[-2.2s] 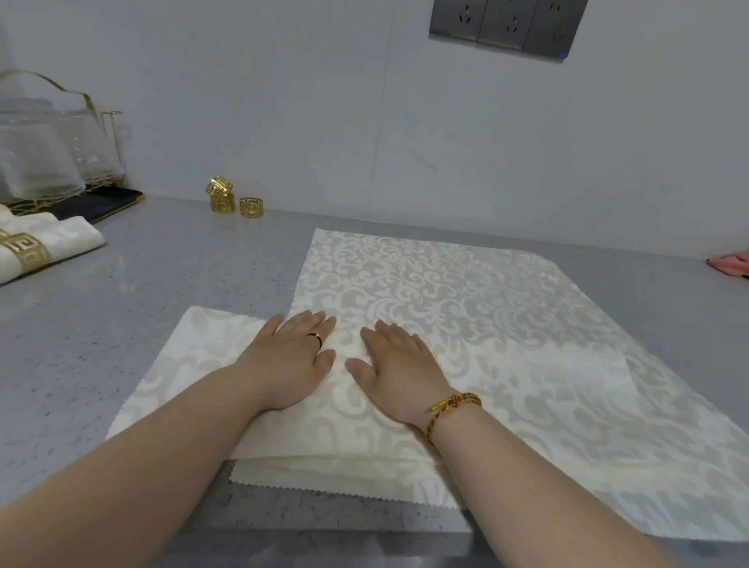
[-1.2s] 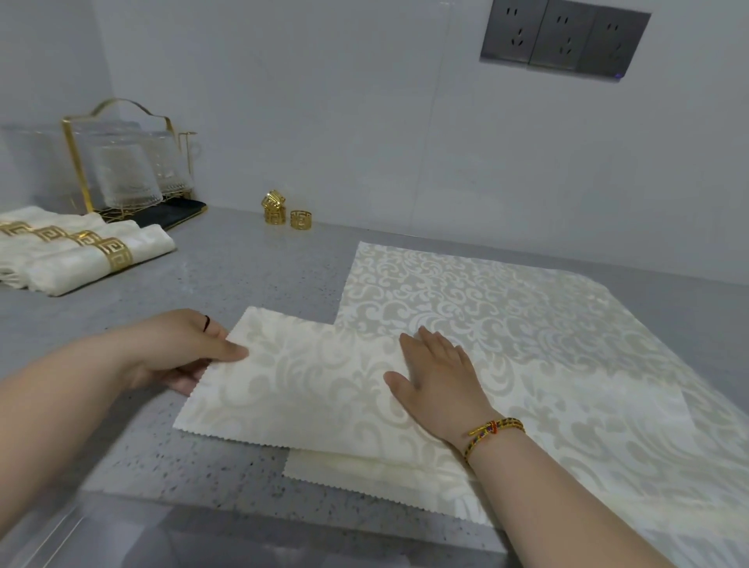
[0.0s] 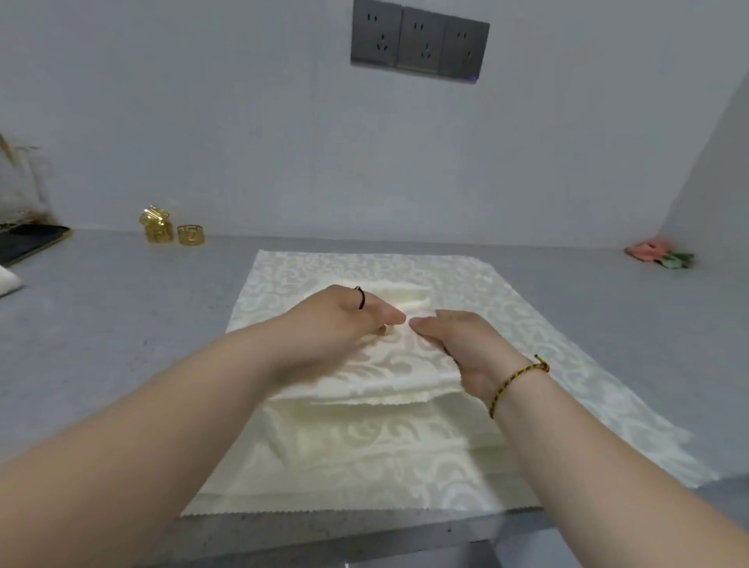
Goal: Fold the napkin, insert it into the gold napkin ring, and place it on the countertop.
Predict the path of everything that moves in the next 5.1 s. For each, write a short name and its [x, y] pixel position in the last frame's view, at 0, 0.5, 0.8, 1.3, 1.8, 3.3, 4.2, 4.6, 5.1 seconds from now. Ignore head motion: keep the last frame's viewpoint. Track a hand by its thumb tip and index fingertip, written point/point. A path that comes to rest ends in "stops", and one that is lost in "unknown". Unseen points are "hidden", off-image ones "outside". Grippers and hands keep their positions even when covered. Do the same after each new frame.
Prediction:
cream patterned napkin: [380, 369] [411, 387] [407, 390] [404, 387] [376, 356] [338, 370] [326, 363] [327, 363] [333, 361]
left hand: [395, 304]/[416, 319] [399, 394]/[386, 339] [365, 428]/[382, 357] [382, 461]/[382, 457] [273, 325]/[275, 333] [300, 429]/[308, 426] [266, 378]/[290, 375] [300, 478]/[325, 399] [270, 413]/[291, 412]
right hand: [405, 325]/[410, 331] [475, 360]/[508, 364] [471, 367]/[483, 343] [439, 324]/[434, 310] [422, 344]/[442, 359] [430, 431]/[402, 405] [370, 437]/[372, 397] [384, 403]/[370, 404] [398, 410]/[391, 422]

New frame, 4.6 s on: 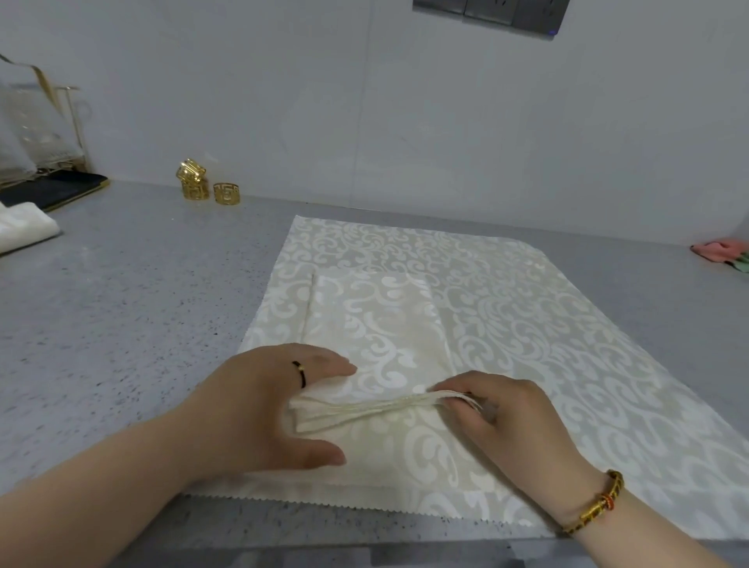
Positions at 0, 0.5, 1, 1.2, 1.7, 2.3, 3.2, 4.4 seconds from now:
cream patterned napkin: [377, 345] [381, 342] [377, 336] [377, 332] [377, 333] [377, 324] [374, 314] [372, 318]
left hand: [357, 479]/[377, 386] [315, 394]/[333, 394] [307, 351]/[312, 326] [313, 351]/[321, 322] [313, 379]/[333, 394] [332, 350]/[335, 337] [334, 309]/[329, 305] [327, 300]/[324, 283]
right hand: [441, 397]/[420, 394] [452, 405]/[447, 418] [430, 356]/[459, 370] [423, 352]/[438, 365] [440, 359]/[436, 369] [432, 368]/[434, 368] [420, 324]/[434, 317] [420, 311]/[431, 289]

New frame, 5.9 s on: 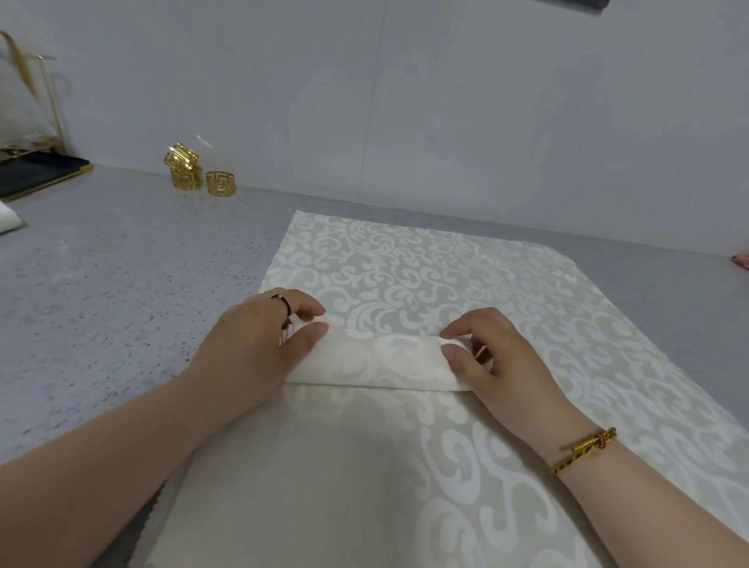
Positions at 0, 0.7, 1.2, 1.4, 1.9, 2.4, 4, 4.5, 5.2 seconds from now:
cream patterned napkin: [377, 360] [384, 356] [377, 361] [378, 360] [435, 361] [416, 356] [42, 314] [38, 310] [59, 305]
gold napkin ring: [221, 183] [221, 183] [221, 183] [221, 183] [221, 183] [221, 183] [204, 178] [206, 184] [298, 300]
left hand: [328, 311]/[332, 306] [354, 364]/[367, 306] [355, 369]/[373, 311] [362, 382]/[377, 317] [458, 369]/[449, 327] [435, 349]/[432, 320] [192, 295]/[177, 300] [183, 262]/[190, 269] [208, 269]/[209, 249]
right hand: [433, 342]/[432, 344] [436, 389]/[432, 340] [439, 367]/[437, 365] [437, 366]/[431, 363] [440, 364]/[457, 332] [446, 327]/[443, 326] [224, 190]/[213, 168] [227, 174]/[223, 181] [312, 315]/[301, 279]

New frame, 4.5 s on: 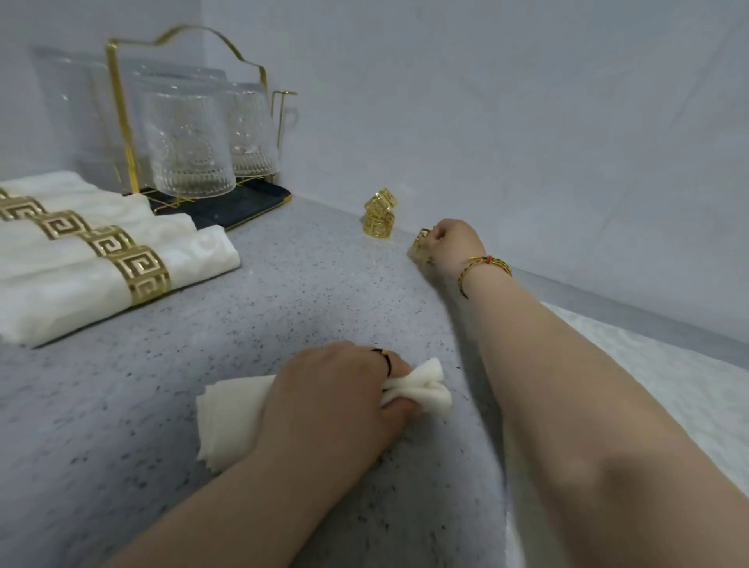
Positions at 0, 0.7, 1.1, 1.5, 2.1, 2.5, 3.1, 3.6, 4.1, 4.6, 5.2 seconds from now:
cream patterned napkin: [258, 410] [280, 475] [325, 508] outside outside outside outside outside outside outside outside
gold napkin ring: [421, 247] outside outside outside outside outside outside [573, 529] [565, 533] [565, 536] [578, 552]
left hand: [447, 398]/[413, 373] [475, 414]/[462, 368] [481, 415]/[466, 372] [687, 531]/[624, 432] outside outside/[690, 496] outside/[642, 522] outside/[581, 475] outside/[571, 488] outside/[577, 428] outside/[579, 553]
right hand: [435, 234]/[436, 245] [632, 542]/[624, 474] [633, 548]/[640, 449] [662, 547]/[717, 480] outside/[658, 521] outside/[628, 517] [648, 541]/[619, 550] [694, 536]/outside [715, 547]/[706, 565] [723, 514]/[713, 502] outside/[544, 526]

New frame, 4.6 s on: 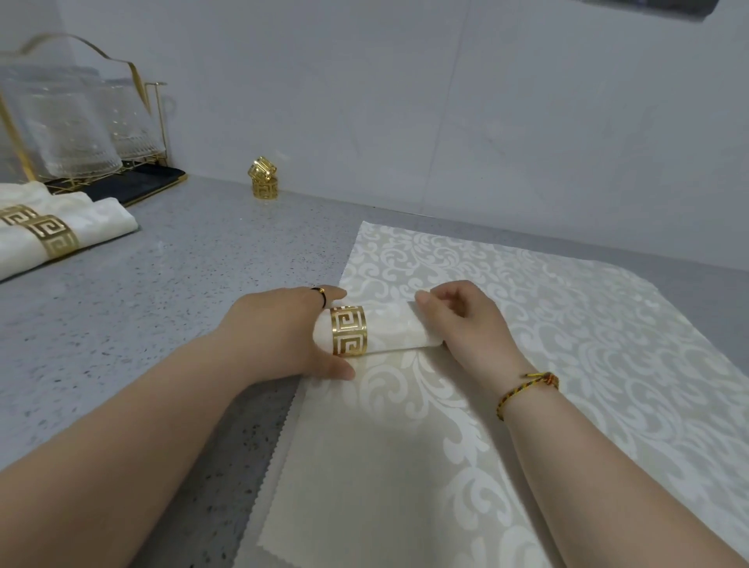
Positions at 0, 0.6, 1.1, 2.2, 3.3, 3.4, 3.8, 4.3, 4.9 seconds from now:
cream patterned napkin: [374, 328] [328, 335] [339, 332] outside outside outside outside hidden hidden
gold napkin ring: [349, 330] [349, 332] [365, 327] outside outside outside outside hidden hidden
cream patterned napkin: [521, 351] [521, 351] [521, 351] [521, 351] [521, 351] [521, 351] [521, 351] [521, 351] [540, 394]
left hand: [362, 365]/[356, 275] [315, 368]/[324, 314] [311, 368]/[329, 312] outside outside outside [205, 387]/[222, 358] [378, 449]/[404, 384] [343, 489]/[380, 469]
right hand: [412, 292]/[422, 295] [346, 345]/[333, 325] [386, 306]/[415, 260] outside/[25, 268] outside outside [255, 404]/[229, 392] [393, 471]/[380, 401] [398, 465]/[382, 400]

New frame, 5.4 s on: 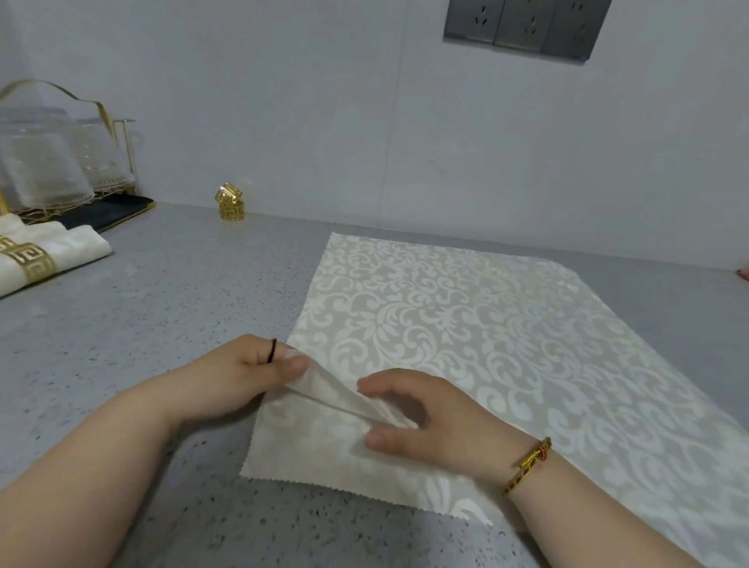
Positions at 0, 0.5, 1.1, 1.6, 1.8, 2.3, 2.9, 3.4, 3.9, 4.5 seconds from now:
cream patterned napkin: [474, 351] [449, 330] [460, 381] [443, 371] [438, 372] [433, 362] [433, 362] [433, 362] [406, 365] [407, 352]
left hand: [320, 369]/[322, 385] [263, 301]/[283, 315] [257, 282]/[241, 322] [265, 323]/[238, 339] [268, 321]/[253, 326] [355, 451]/[385, 369] [343, 409]/[340, 331] [370, 390]/[337, 331] [336, 357]/[356, 313] [365, 356]/[348, 269]
right hand: [347, 434]/[344, 395] [579, 399]/[584, 400] [690, 429]/[722, 436] [634, 376]/[635, 391] [631, 367]/[619, 379] [458, 432]/[422, 384] [508, 396]/[508, 352] [443, 316]/[440, 309] [443, 278]/[442, 270] [449, 253]/[457, 254]

